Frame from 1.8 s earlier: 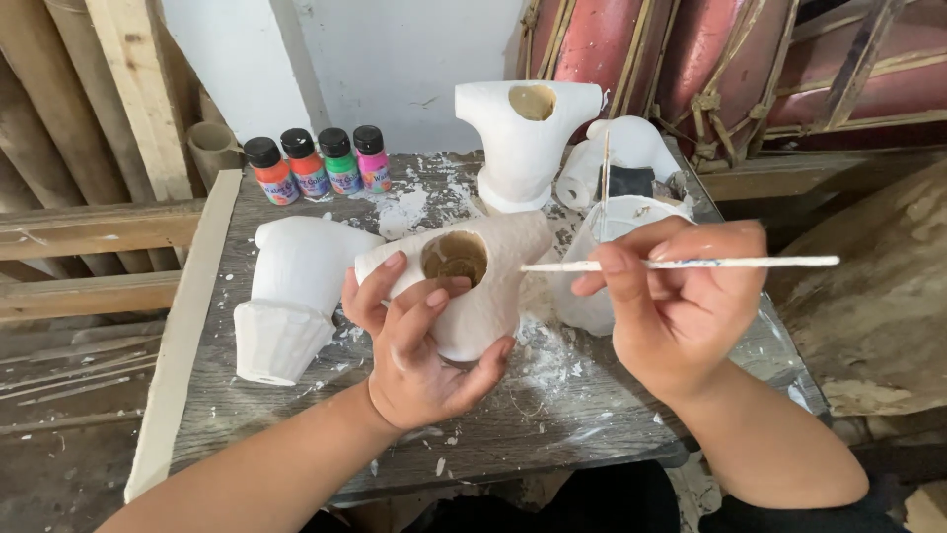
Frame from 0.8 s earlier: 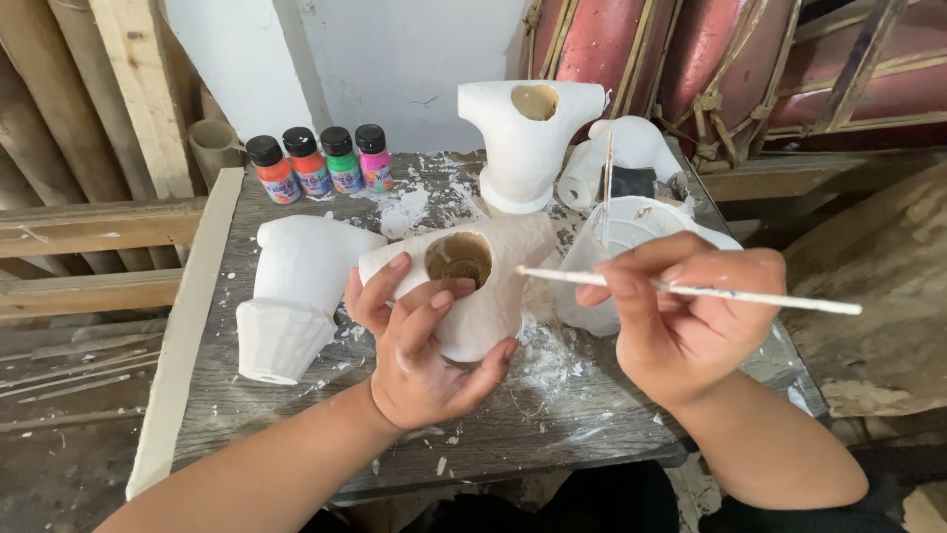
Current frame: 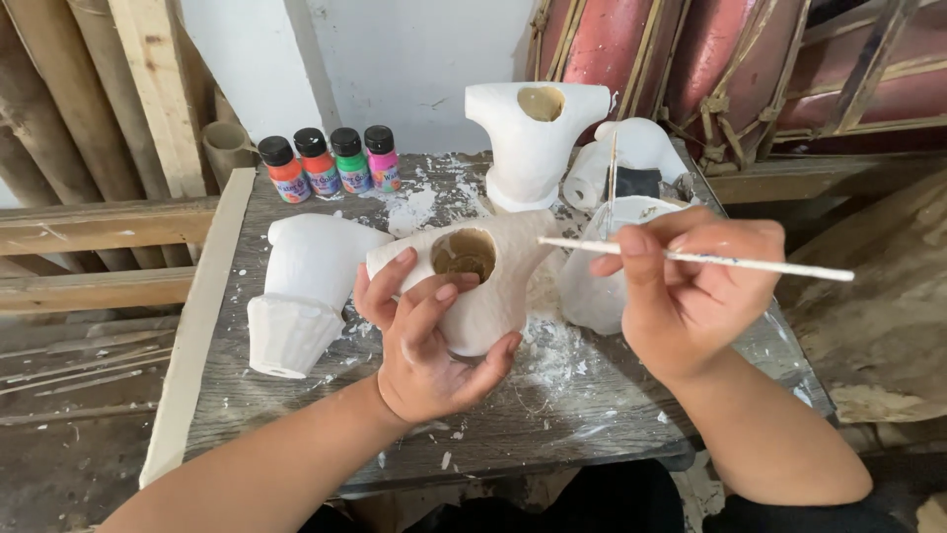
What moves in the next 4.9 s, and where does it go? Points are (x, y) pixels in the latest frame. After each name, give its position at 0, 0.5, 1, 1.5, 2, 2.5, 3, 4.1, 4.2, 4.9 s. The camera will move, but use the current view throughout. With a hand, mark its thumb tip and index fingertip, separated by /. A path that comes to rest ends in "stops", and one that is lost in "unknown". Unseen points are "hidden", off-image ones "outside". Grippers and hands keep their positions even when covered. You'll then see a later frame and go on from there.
thin white paintbrush with blue marking: (695, 258) (664, 283) (665, 268) (683, 274) (693, 265) (703, 254) (705, 267) (715, 255) (717, 272) (690, 267)
left hand: (512, 336)/(452, 295) (502, 328)/(438, 289) (498, 323)/(438, 283) (499, 327)/(438, 287) (501, 329)/(441, 290) (508, 334)/(449, 291) (513, 337)/(453, 292) (515, 341)/(458, 300) (515, 342)/(457, 300) (508, 333)/(443, 295)
right hand: (632, 237)/(685, 247) (607, 254)/(640, 285) (604, 235)/(616, 283) (620, 242)/(643, 282) (630, 232)/(679, 256) (645, 225)/(694, 242) (644, 232)/(685, 261) (658, 220)/(703, 245) (650, 236)/(689, 269) (627, 233)/(667, 279)

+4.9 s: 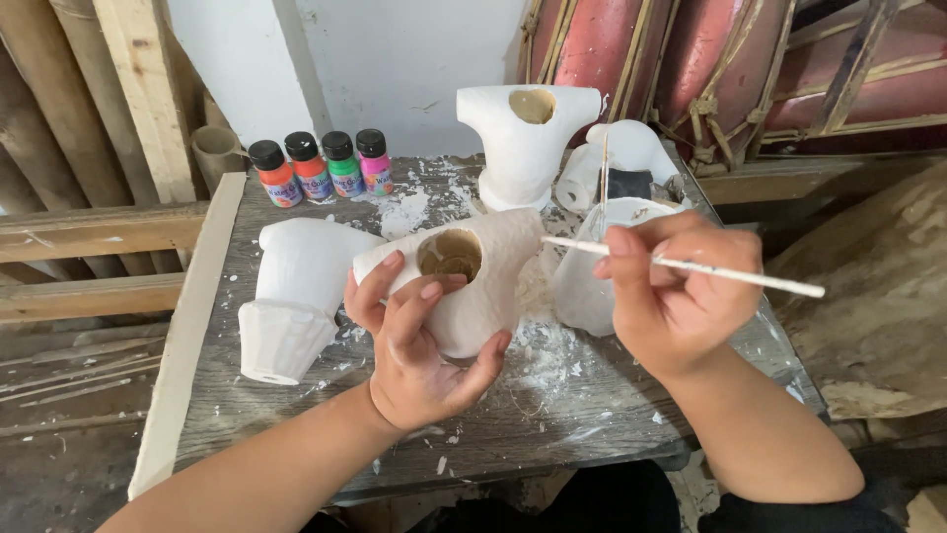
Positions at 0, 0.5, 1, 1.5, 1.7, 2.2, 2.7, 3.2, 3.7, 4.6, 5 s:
white doll torso: (460, 278) (462, 281) (464, 283) (464, 284) (463, 280) (463, 284) (466, 284) (465, 285) (468, 287) (483, 306) (483, 292)
thin white paintbrush with blue marking: (682, 265) (700, 255) (698, 288) (644, 346) (690, 279) (688, 279) (692, 271) (686, 279) (744, 160) (616, 250) (627, 262)
left hand: (502, 334)/(436, 297) (504, 338)/(437, 298) (505, 339)/(442, 299) (506, 340)/(441, 301) (503, 338)/(439, 299) (504, 340)/(442, 298) (507, 340)/(446, 299) (507, 341)/(446, 300) (510, 343)/(452, 305) (516, 366)/(481, 328) (532, 346)/(484, 313)
right hand: (619, 233)/(659, 277) (640, 219)/(665, 272) (631, 256)/(674, 270) (574, 321)/(609, 326) (623, 241)/(644, 284) (625, 243)/(677, 265) (631, 238)/(676, 263) (624, 238)/(639, 289) (691, 152)/(729, 154) (609, 264)/(614, 279) (644, 273)/(620, 289)

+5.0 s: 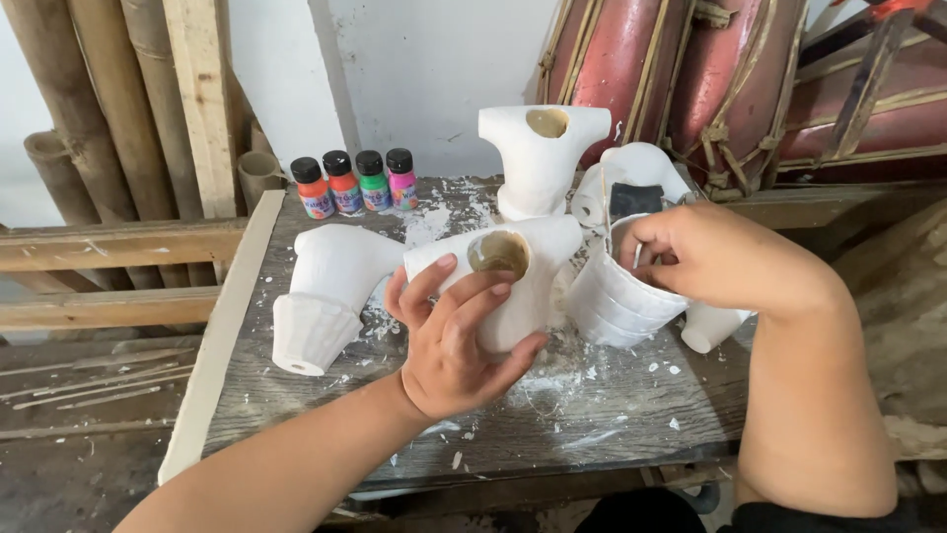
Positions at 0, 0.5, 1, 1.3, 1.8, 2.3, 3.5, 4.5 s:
white doll torso: (500, 278) (501, 274) (485, 266) (480, 266) stops
thin white paintbrush with blue marking: (638, 261) (643, 267) (634, 253) (639, 261) (635, 251) (622, 231) (625, 249) (717, 161)
left hand: (546, 333)/(501, 295) (550, 334)/(505, 292) (529, 323)/(482, 278) (523, 321)/(474, 276) stops
right hand: (654, 270)/(631, 286) (662, 273)/(654, 297) (645, 264)/(634, 280) (652, 274)/(631, 292) (646, 258)/(633, 277) (610, 239)/(603, 242) (619, 260)/(595, 272) (752, 124)/(743, 108)

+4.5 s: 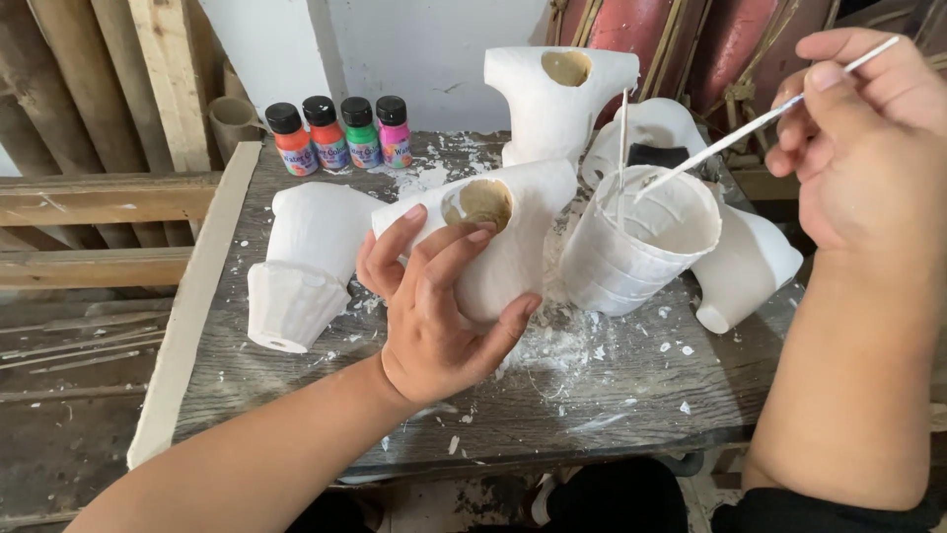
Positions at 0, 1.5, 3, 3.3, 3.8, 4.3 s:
thin white paintbrush with blue marking: (767, 118) (690, 246) (748, 182) (706, 228) (713, 214) (775, 227)
left hand: (531, 296)/(479, 243) (521, 291)/(454, 246) (527, 292)/(460, 243) stops
right hand: (815, 73)/(808, 52) (717, 217)/(718, 202) (650, 222)/(681, 181) (644, 263)/(678, 255) (653, 237)/(677, 243) (728, 218)/(753, 166)

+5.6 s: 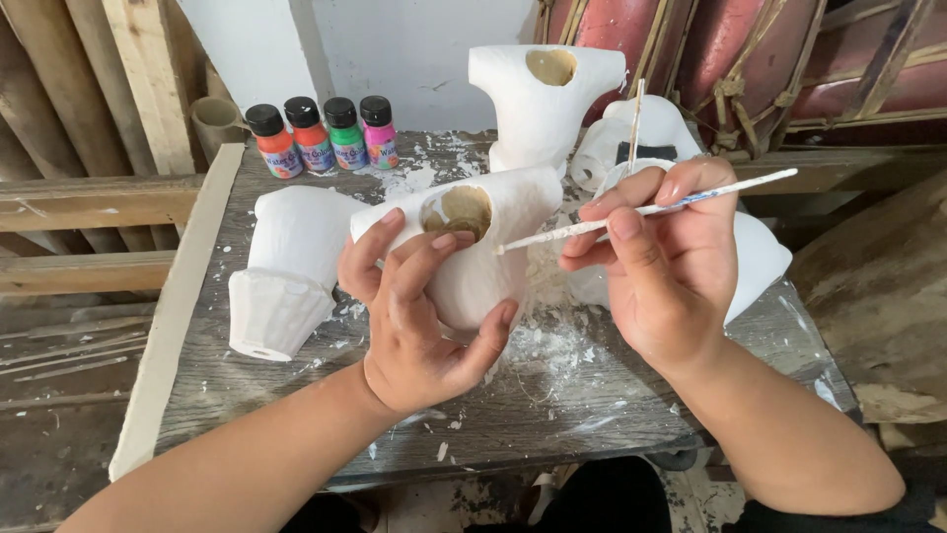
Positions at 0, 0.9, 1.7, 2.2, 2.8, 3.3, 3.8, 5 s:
thin white paintbrush with blue marking: (648, 210) (708, 212) (677, 231) (668, 240) (693, 234) (702, 229) (692, 254) (702, 233)
left hand: (506, 302)/(446, 248) (499, 297)/(439, 245) (493, 294)/(433, 247) (497, 296)/(440, 246) (496, 299)/(438, 246) (506, 304)/(450, 254) (511, 308)/(458, 259) (515, 311)/(464, 262)
right hand: (624, 215)/(665, 202) (660, 204)/(711, 206) (629, 224)/(675, 223) (619, 238)/(671, 232) (643, 225)/(696, 226) (648, 226)/(712, 220) (636, 251)/(694, 245) (644, 229)/(701, 226)

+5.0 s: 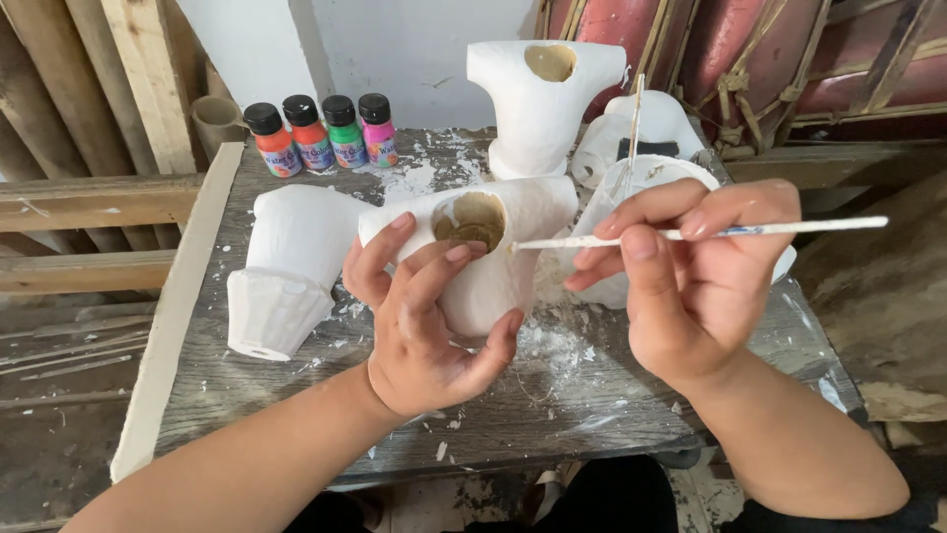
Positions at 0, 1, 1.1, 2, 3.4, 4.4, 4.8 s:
white doll torso: (476, 252) (456, 235) (456, 235) (454, 230) (451, 235) stops
thin white paintbrush with blue marking: (700, 232) (693, 217) (670, 247) (688, 258) (712, 222) (737, 226) (708, 243)
left hand: (513, 311)/(459, 262) (482, 291)/(421, 233) (482, 292)/(424, 229) (475, 285)/(437, 226) (477, 292)/(434, 235) (481, 295)/(441, 240) (481, 295)/(440, 240)
right hand: (641, 228)/(699, 225) (647, 214)/(682, 213) (621, 247)/(652, 248) (633, 241)/(678, 247) (665, 209)/(710, 210) (676, 197)/(730, 210) (642, 216)/(695, 224)

